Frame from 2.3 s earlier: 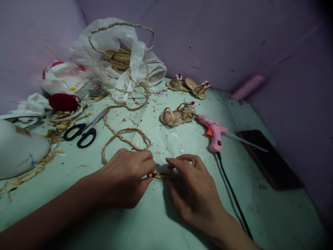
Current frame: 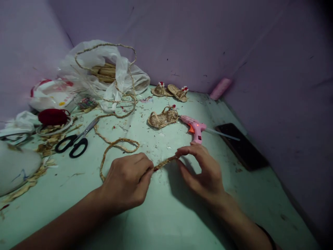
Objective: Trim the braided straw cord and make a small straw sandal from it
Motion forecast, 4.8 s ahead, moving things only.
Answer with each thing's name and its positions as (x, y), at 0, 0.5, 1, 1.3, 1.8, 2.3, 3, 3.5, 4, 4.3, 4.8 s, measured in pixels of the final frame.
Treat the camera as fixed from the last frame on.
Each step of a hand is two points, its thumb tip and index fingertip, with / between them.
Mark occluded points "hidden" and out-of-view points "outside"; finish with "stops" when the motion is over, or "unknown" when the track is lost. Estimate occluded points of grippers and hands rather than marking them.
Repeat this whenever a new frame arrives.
braided straw cord: (159, 166) (146, 150) (138, 141) (149, 170) (145, 159) (149, 182) (149, 183) (148, 183) (148, 184) (147, 184) (154, 182)
left hand: (151, 171)/(152, 174) (149, 156)/(143, 151) (126, 142)/(123, 140) (158, 181)/(161, 180) (123, 170)/(127, 167) (138, 181)/(140, 184) (140, 187)/(142, 192) (139, 186)/(140, 192) (139, 188)/(139, 192) (139, 188)/(141, 189) (144, 186)/(146, 188)
right hand: (183, 163)/(179, 152) (160, 185)/(159, 151) (194, 133)/(187, 127) (197, 149)/(183, 130) (189, 153)/(179, 141) (166, 182)/(157, 179) (156, 187)/(152, 182) (158, 185)/(155, 185) (154, 186)/(151, 184) (153, 186)/(153, 185) (163, 186)/(161, 185)

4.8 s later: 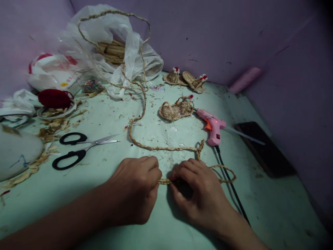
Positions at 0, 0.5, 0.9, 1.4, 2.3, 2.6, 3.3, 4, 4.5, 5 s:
braided straw cord: (164, 181) (165, 179) (162, 178) (160, 178) (166, 179) (165, 179) (160, 179) (167, 149) (170, 149) (173, 177)
left hand: (154, 184)/(156, 186) (154, 181)/(156, 182) (155, 179)/(157, 181) (147, 175)/(148, 181) (145, 175)/(147, 180) (145, 175)/(147, 180) (147, 178)/(147, 182) (158, 184)/(158, 186) (160, 184)/(159, 185) (160, 183)/(169, 177)
right hand: (175, 186)/(173, 185) (174, 184)/(171, 182) (168, 182)/(168, 181) (171, 181)/(168, 181) (179, 184)/(174, 181) (179, 182)/(174, 181) (167, 182)/(165, 181) (167, 182)/(167, 184) (169, 184)/(170, 187) (180, 182)/(179, 182)

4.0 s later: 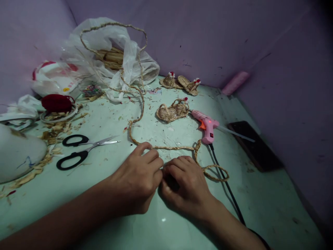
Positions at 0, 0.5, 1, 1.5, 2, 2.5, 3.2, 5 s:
braided straw cord: (164, 148) (167, 148) (169, 172) (172, 169) (168, 180) (169, 174) (173, 165) (159, 154)
left hand: (157, 180)/(156, 182) (158, 180)/(157, 182) (157, 177)/(166, 171) (169, 168)/(167, 159) (172, 176)/(167, 178) (155, 163)/(156, 151) (149, 141)/(162, 147) (158, 154)/(158, 150)
right hand: (165, 178)/(164, 180) (167, 181)/(168, 183) (176, 176)/(175, 177) (174, 176)/(178, 176) (173, 187)/(171, 189) (177, 184)/(175, 185) (180, 175)/(175, 167) unknown

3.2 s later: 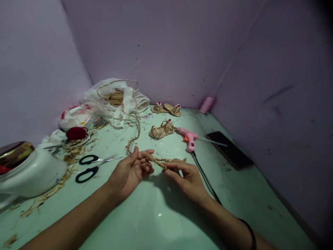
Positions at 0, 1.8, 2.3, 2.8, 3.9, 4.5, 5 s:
braided straw cord: (160, 165) (151, 160) (151, 159) (150, 158) (157, 155) (149, 155) (146, 155)
pink hot glue gun: (189, 137) (189, 137) (189, 137) hidden (178, 151) (184, 152) (182, 156)
left hand: (143, 149)/(152, 153) (150, 159)/(151, 157) (148, 158)/(148, 155) (147, 155)/(148, 154) (158, 160)/(159, 158) (152, 158)/(153, 162) (148, 160)/(150, 164)

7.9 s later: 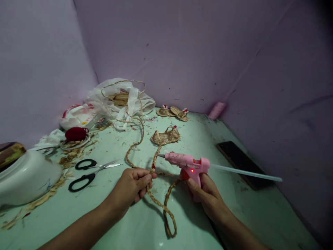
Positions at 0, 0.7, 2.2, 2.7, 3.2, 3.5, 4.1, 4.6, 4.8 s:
braided straw cord: (153, 167) (153, 167) (153, 170) (156, 174) (160, 179) (169, 200) (168, 199) (171, 194) (173, 186)
pink hot glue gun: (191, 165) (193, 164) (208, 152) (203, 158) stops
left hand: (156, 174)/(157, 178) (156, 175)/(157, 178) (154, 180)/(156, 185) unknown
right hand: (188, 178)/(189, 185) (189, 176)/(190, 183) (200, 161)/(198, 163) (212, 164)/(209, 163) (205, 167)/(202, 167) (188, 182)/(184, 188) (172, 202)/(177, 211) (172, 194)/(175, 202) (173, 184)/(176, 192)

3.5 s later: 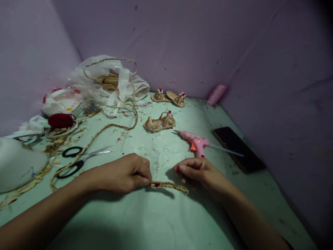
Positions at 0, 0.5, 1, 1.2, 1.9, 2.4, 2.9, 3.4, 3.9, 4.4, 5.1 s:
braided straw cord: (158, 185) (158, 184) (162, 179) (163, 172) (166, 169) (167, 167) (165, 177) (158, 179) (159, 180) (156, 180) (162, 180)
left hand: (147, 183)/(147, 194) (152, 178)/(154, 182) (157, 175)/(160, 181) (157, 168)/(158, 174) (156, 184)/(164, 180) (162, 190)/(166, 179) (152, 188)/(163, 180) (147, 182)/(151, 176) (150, 182)/(152, 181) stops
right hand: (178, 167)/(174, 173) (161, 187)/(166, 195) (163, 179)/(165, 187) (163, 170)/(167, 177) (167, 162)/(169, 169) (168, 160)/(171, 166) (174, 184)/(166, 170) (171, 181)/(165, 176) (165, 187)/(161, 175) (163, 183)/(160, 181) (176, 182)/(172, 180)

